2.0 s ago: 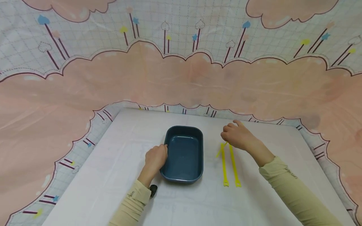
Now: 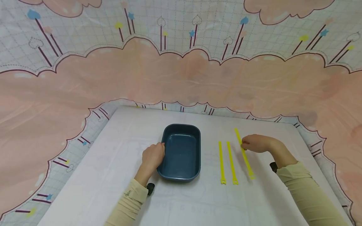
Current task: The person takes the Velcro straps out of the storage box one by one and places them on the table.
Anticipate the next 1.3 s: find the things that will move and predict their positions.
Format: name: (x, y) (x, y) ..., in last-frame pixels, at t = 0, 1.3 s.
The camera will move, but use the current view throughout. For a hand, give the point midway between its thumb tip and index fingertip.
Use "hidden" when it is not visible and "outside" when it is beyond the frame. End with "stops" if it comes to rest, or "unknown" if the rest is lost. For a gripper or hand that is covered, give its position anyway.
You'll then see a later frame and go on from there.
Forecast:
yellow Velcro strap: (244, 154) (241, 163)
right hand: (238, 148) (237, 157)

